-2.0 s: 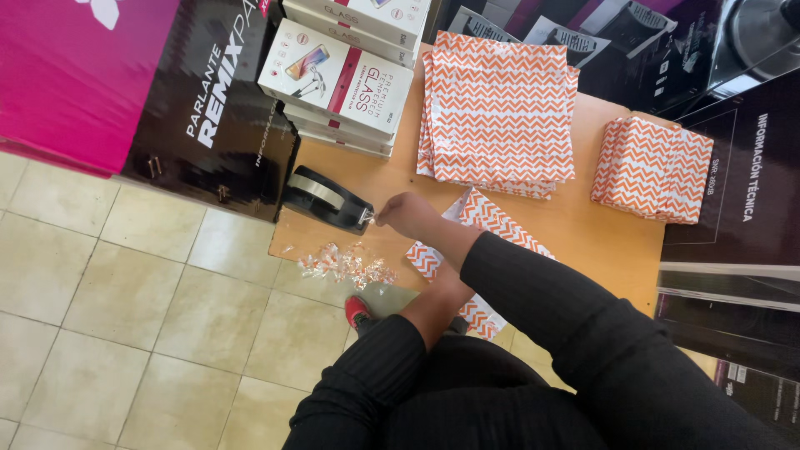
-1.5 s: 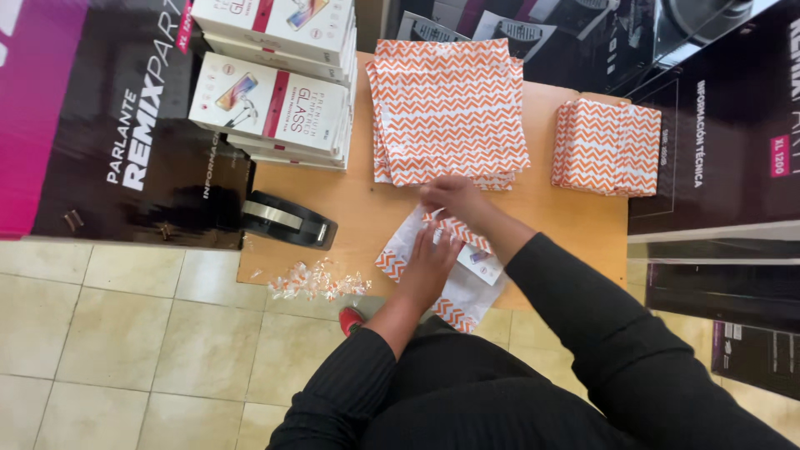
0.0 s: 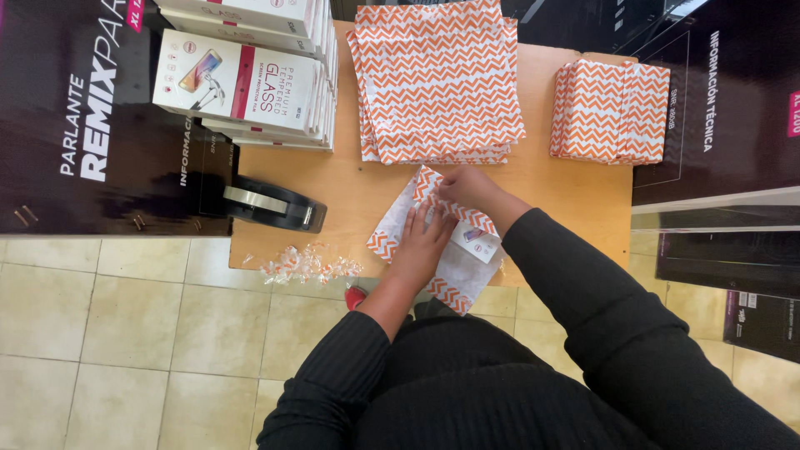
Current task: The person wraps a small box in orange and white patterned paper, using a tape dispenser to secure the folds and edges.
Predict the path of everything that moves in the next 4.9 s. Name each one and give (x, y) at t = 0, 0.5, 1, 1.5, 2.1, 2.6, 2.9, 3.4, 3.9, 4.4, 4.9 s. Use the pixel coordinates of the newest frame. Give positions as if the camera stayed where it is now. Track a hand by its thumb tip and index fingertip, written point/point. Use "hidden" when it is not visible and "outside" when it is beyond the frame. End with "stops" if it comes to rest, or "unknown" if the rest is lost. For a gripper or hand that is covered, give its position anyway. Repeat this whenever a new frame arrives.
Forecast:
orange and white chevron wrapping paper sheet: (440, 241) (438, 242) (437, 241) (438, 239) (454, 239) (457, 241) (451, 243) (452, 229) (434, 234) (434, 225) (440, 241)
left hand: (437, 240)/(454, 217) (437, 238)/(454, 215) (436, 238)/(452, 215) (433, 238)/(450, 215) (444, 242)/(449, 223) (455, 238)/(462, 225) (452, 242)/(464, 227) (433, 240)/(439, 228) (408, 236)/(412, 227) (426, 234)/(428, 227) (443, 241)/(452, 227)
right hand: (435, 191)/(439, 192) (427, 191)/(433, 195) (427, 189)/(454, 195) (466, 223)/(485, 207) (480, 239)/(468, 224) (482, 253)/(474, 248) (498, 241)/(498, 233) (336, 218)/(330, 206) (315, 201)/(323, 199) (334, 226)/(341, 223) (458, 194)/(461, 193)

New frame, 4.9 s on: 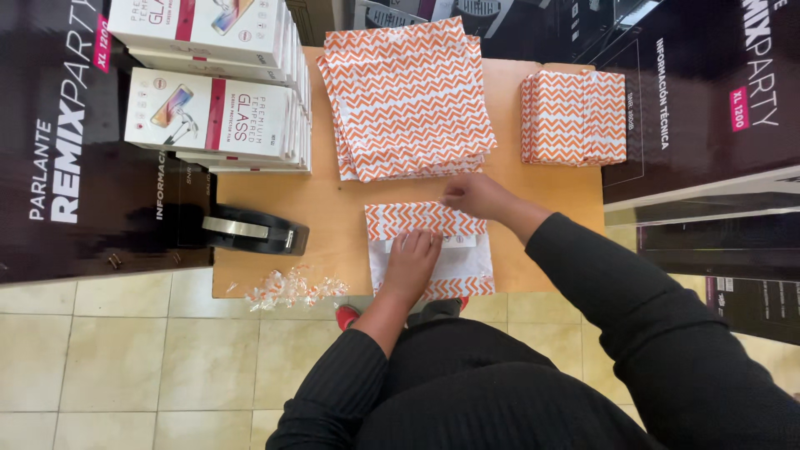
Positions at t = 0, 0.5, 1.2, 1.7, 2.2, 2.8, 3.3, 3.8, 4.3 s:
orange and white chevron wrapping paper sheet: (430, 249) (429, 252) (428, 249) (426, 233) (424, 236) (426, 253) stops
left hand: (434, 249)/(441, 234) (435, 250)/(441, 237) (431, 247)/(438, 234) (405, 245)/(411, 238) (412, 250)/(413, 246) (425, 250)/(436, 237) (427, 247)/(434, 234) (428, 247)/(435, 237) (427, 240)/(433, 232)
right hand: (444, 202)/(447, 201) (425, 215)/(432, 214) (439, 197)/(444, 194) (263, 227)/(270, 222) (291, 220)/(302, 221) (379, 195)/(376, 193) (412, 204)/(414, 202) (416, 207)/(420, 205) (412, 208)/(421, 201)

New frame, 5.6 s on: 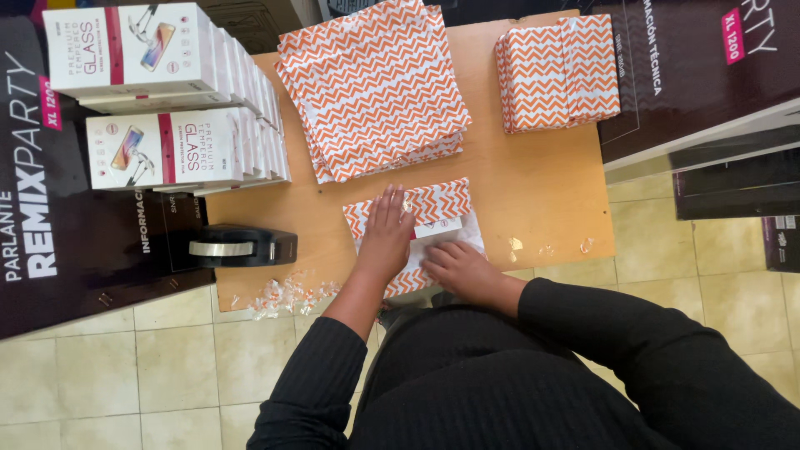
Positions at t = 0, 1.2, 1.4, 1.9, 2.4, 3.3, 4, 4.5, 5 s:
small white tempered glass box: (421, 229) (423, 237) (423, 237) (422, 228) (418, 226) (409, 224) (397, 234) (405, 229) (408, 228)
left hand: (405, 231)/(406, 220) (411, 253)/(415, 219) (414, 251)/(410, 224) (411, 246)/(416, 223) (370, 235)/(369, 216) (402, 238)/(403, 223) (391, 247)/(384, 213) (399, 243)/(392, 235) (399, 244)/(400, 217)
right hand: (434, 276)/(423, 263) (442, 278)/(447, 277) (448, 283)/(453, 282) (399, 271)/(398, 268) (264, 232)/(269, 231) (375, 198)/(376, 202) (398, 224)/(378, 193) (415, 214)/(424, 174) (428, 284)/(421, 275)

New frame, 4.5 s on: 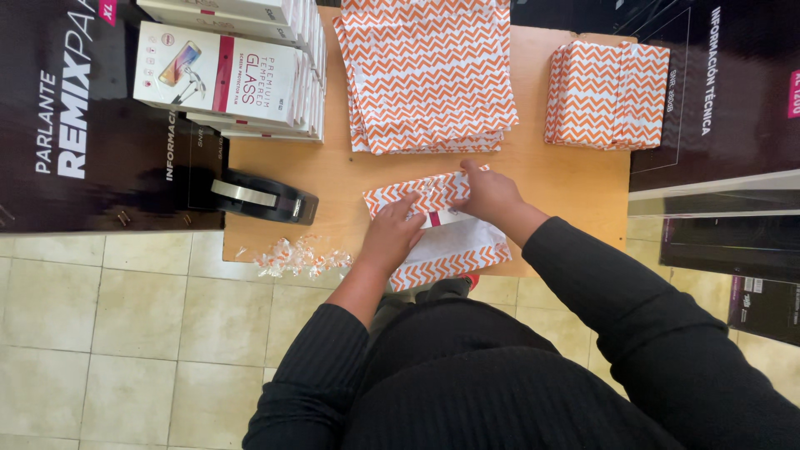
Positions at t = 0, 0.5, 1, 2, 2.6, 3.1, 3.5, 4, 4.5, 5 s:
orange and white chevron wrapping paper sheet: (438, 229) (438, 226) (444, 233) (448, 226) (451, 234) (445, 238) (444, 243) (430, 270) (365, 289) (230, 337)
left hand: (424, 230)/(420, 220) (423, 231)/(432, 204) (433, 236)/(439, 179) (422, 222)/(437, 207) (426, 207)/(429, 202) (427, 231)/(421, 227) (427, 237)/(426, 218) (407, 258)/(407, 243) (343, 290)/(332, 268) (200, 369)/(180, 363)
right hand: (448, 204)/(463, 167) (448, 276)/(443, 265) (443, 276)/(450, 276) (446, 223)/(454, 217) (454, 227)/(461, 224) (465, 227)/(467, 211) (465, 283)/(462, 213) (469, 296)/(452, 221) (417, 304)/(393, 218) (304, 200)/(301, 193)

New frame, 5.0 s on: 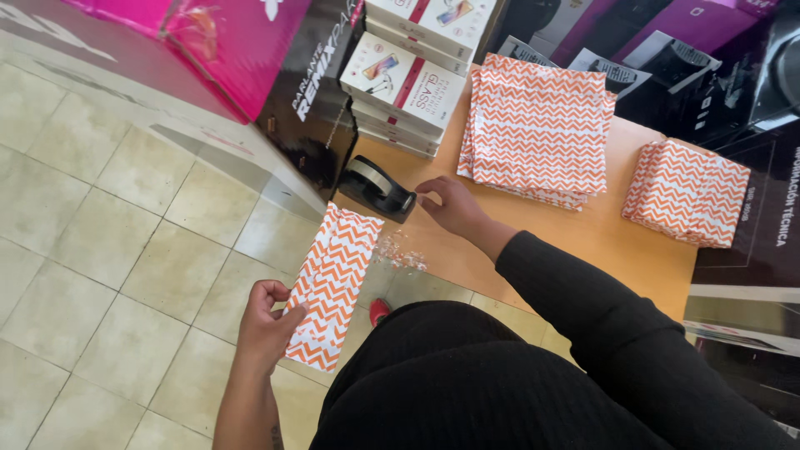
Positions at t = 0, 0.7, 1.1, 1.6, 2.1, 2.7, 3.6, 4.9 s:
orange and white chevron wrapping paper sheet: (332, 288) (325, 247) (337, 231) (449, 187) (555, 195) (579, 208) (573, 208) (590, 221)
left hand: (302, 306)/(286, 295) (294, 277)/(275, 261) (316, 264)/(299, 236) (438, 253)/(404, 208) (526, 266)/(494, 217) (548, 281)/(517, 233) (554, 285)/(522, 235) (547, 289)/(524, 241)
right hand: (419, 197)/(416, 191) (424, 205)/(430, 215) (422, 236)/(423, 239) (458, 242)/(488, 194) (553, 256)/(589, 233) (587, 259)/(618, 247) (586, 256)/(619, 257) (599, 268)/(648, 276)

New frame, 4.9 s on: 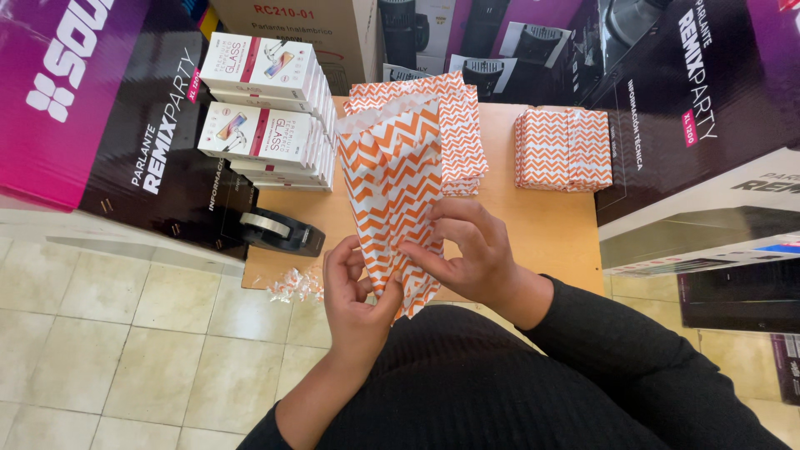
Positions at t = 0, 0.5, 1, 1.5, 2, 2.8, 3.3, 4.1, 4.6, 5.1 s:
orange and white chevron wrapping paper sheet: (395, 204) (407, 213) (424, 253) (429, 268) (435, 275) (406, 290) (403, 292) (395, 323) (387, 348) (319, 367)
left hand: (396, 275)/(361, 239) (399, 278)/(368, 243) (395, 283)/(384, 234) (402, 287)/(397, 238) (410, 292)/(408, 244) (384, 312)/(380, 258) (383, 313)/(375, 256) (384, 323)/(363, 300) (360, 351)/(347, 343) (282, 385)/(277, 380)
right hand: (405, 242)/(436, 235) (402, 254)/(436, 232) (431, 228)/(415, 221) (439, 248)/(445, 231) (443, 254)/(452, 246) (415, 269)/(418, 258) (405, 277)/(422, 262) (403, 295)/(413, 291) (374, 309)/(390, 282) (309, 224)/(310, 228)

